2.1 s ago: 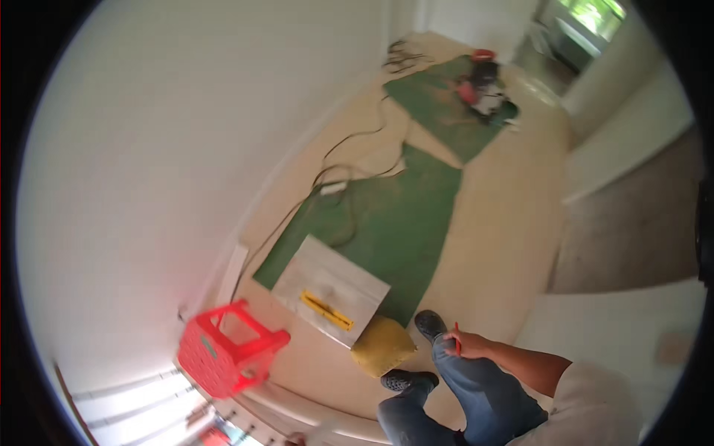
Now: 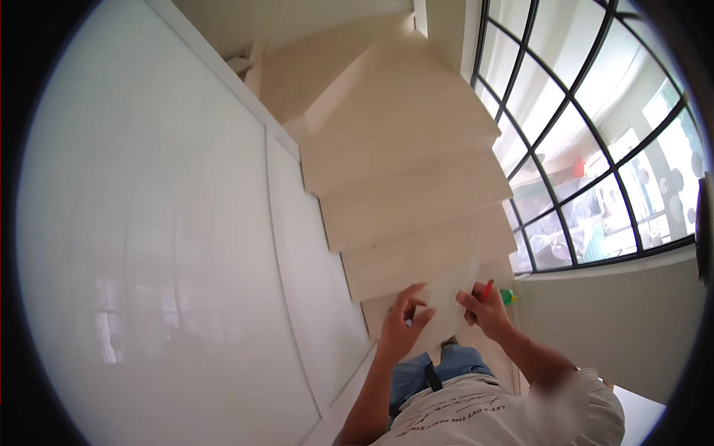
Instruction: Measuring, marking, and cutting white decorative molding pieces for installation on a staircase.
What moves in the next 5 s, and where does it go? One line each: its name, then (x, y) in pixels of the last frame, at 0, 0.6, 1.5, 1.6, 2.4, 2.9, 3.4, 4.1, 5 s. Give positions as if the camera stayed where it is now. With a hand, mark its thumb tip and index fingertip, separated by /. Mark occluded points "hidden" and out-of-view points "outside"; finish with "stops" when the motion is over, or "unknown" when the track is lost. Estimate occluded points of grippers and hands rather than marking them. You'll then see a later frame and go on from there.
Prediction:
short white molding piece: (444, 303) (498, 238) (429, 11) (432, 4) outside (284, 26) (262, 39) stops
red pencil: (486, 292) hidden hidden hidden outside (288, 21) (267, 36) (278, 41) (271, 46)
left hand: (431, 314)/(420, 289) (476, 225)/(473, 224) (395, 8)/(390, 11) (391, 3)/(387, 7) outside (243, 50)/(241, 47) (253, 39)/(253, 38) stops
right hand: (460, 296)/(457, 300) (500, 243)/(507, 253) (437, 6)/(440, 10) outside/(443, 3) outside (290, 25)/(292, 24) (270, 39)/(269, 39) (272, 46)/(275, 47) (264, 45)/(269, 49)

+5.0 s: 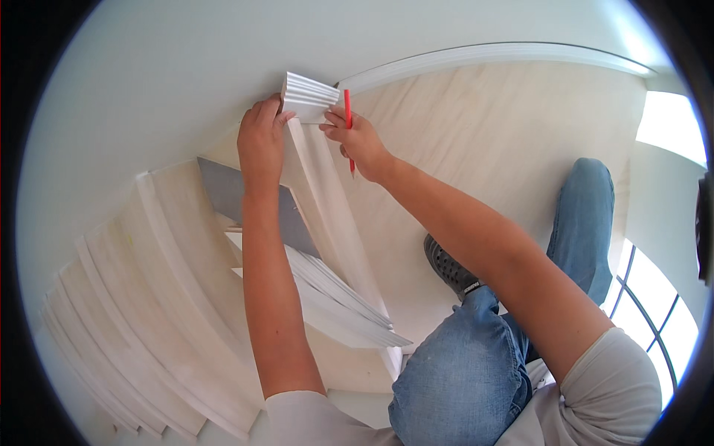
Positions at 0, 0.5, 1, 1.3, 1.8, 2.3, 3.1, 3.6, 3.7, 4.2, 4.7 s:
red pencil: (349, 132) (336, 127) (337, 128) (332, 131) (352, 119) (348, 118) (401, 140) (408, 175) stops
left hand: (284, 115)/(283, 98) (284, 103)/(281, 90) (285, 105)/(274, 107) (278, 107)/(272, 109) (290, 101)/(274, 110) (295, 94)/(272, 109) (289, 92)/(265, 110) (291, 72)/(259, 110) (293, 64)/(259, 110) (292, 66)/(260, 98) (294, 80)/(256, 105)
right hand: (327, 133)/(332, 112) (317, 129)/(329, 103) (319, 117)/(326, 106) (317, 117)/(320, 110) (337, 105)/(337, 99) (337, 98)/(335, 96) (415, 145)/(414, 140) (423, 148)/(417, 137) (423, 150)/(416, 138) (420, 148)/(415, 138) (343, 92)/(321, 75)

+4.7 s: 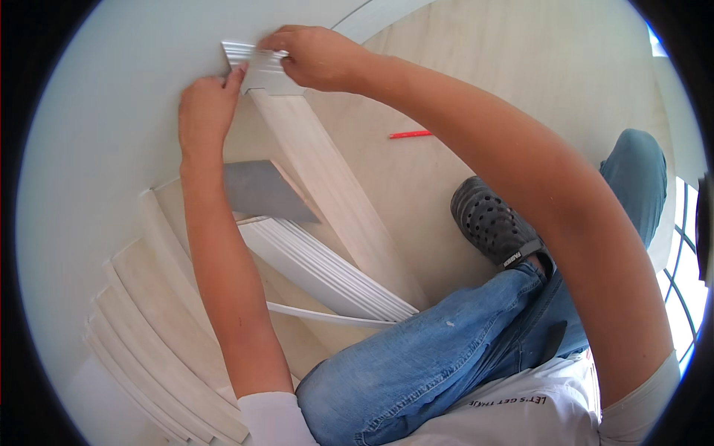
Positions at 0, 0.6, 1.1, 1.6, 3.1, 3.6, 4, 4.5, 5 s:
left hand: (244, 66)/(224, 103) (243, 42)/(225, 89) (242, 49)/(233, 92) (242, 50)/(233, 91) (245, 50)/(235, 93) stops
right hand: (293, 58)/(267, 51) (330, 87)/(317, 77) (293, 115)/(296, 95) (301, 103)/(307, 91) (427, 26)/(426, 22) (367, 62)/(376, 57) (328, 57)/(349, 63) (327, 68)/(351, 66) (326, 79)/(338, 78)

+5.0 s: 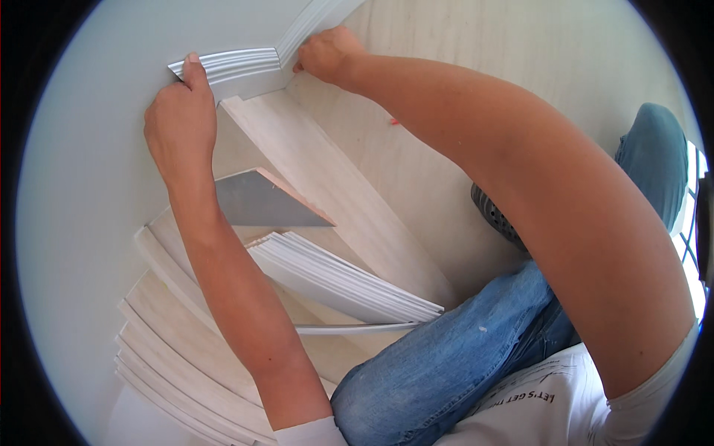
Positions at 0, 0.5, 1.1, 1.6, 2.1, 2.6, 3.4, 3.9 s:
right hand: (299, 71)/(313, 66) (300, 72)/(314, 64) (304, 70)/(330, 68) (342, 66)/(357, 65) (397, 48)/(405, 47) (492, 58)/(496, 54) (481, 52)/(490, 48) (483, 54)/(494, 51)

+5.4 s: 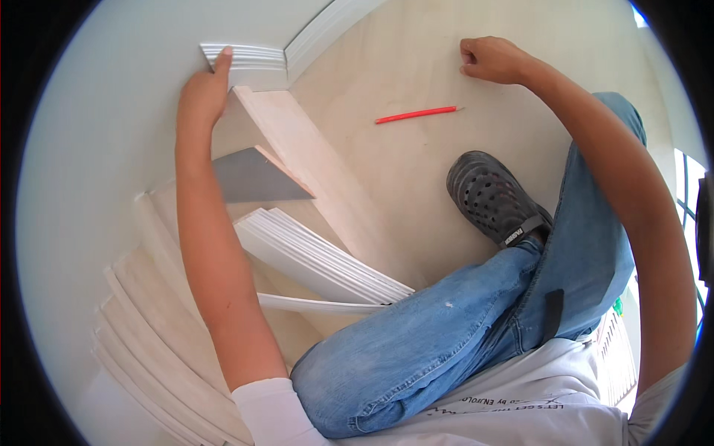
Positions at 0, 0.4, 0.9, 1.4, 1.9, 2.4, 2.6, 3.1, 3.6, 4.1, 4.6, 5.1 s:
left hand: (225, 48)/(225, 96) (229, 52)/(226, 104) (233, 43)/(235, 94) (252, 58)/(231, 100) (229, 79)/(222, 81) (233, 70)/(219, 90) (242, 52)/(221, 93) (231, 53)/(217, 100) stops
right hand: (468, 67)/(477, 62) (468, 68)/(476, 62) (470, 70)/(477, 63) (472, 68)/(479, 62) (444, 55)/(456, 52) (348, 15)/(353, 20) (348, 12)/(348, 18) (339, 16)/(358, 19) (331, 19)/(362, 20) (331, 19)/(360, 20) (331, 18)/(361, 18) (332, 18)/(355, 17)

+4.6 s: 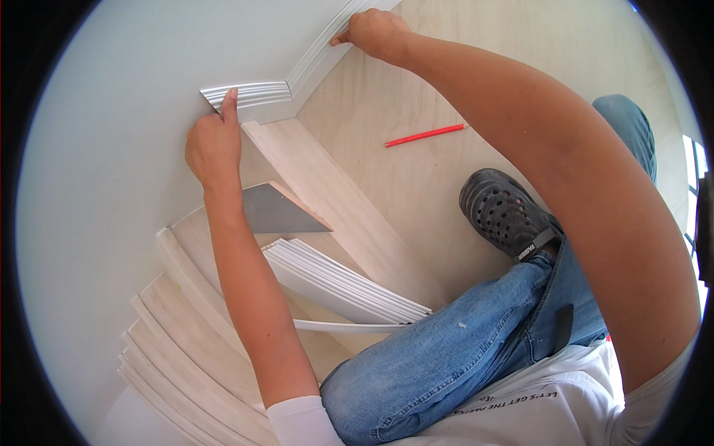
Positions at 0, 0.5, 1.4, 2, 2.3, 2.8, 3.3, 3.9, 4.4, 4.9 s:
short white molding piece: (254, 103) (254, 104) (256, 102) (254, 104) (255, 105) (260, 103) (262, 110) (270, 114) stops
left hand: (235, 90)/(228, 137) (235, 92)/(229, 137) (236, 91)/(230, 136) (237, 92)/(231, 136) (238, 91)/(231, 135) (246, 109)/(233, 132) (241, 116)/(233, 110) (244, 126)/(239, 117) (245, 123)/(235, 120) (247, 131)/(240, 124)
right hand: (332, 44)/(362, 39) (332, 44)/(356, 39) (334, 46)/(360, 39) (335, 45)/(358, 38) (333, 46)/(361, 38) (336, 43)/(367, 41) (335, 46)/(368, 40) (340, 43)/(360, 36) (325, 97)/(322, 91) (297, 115)/(300, 99)

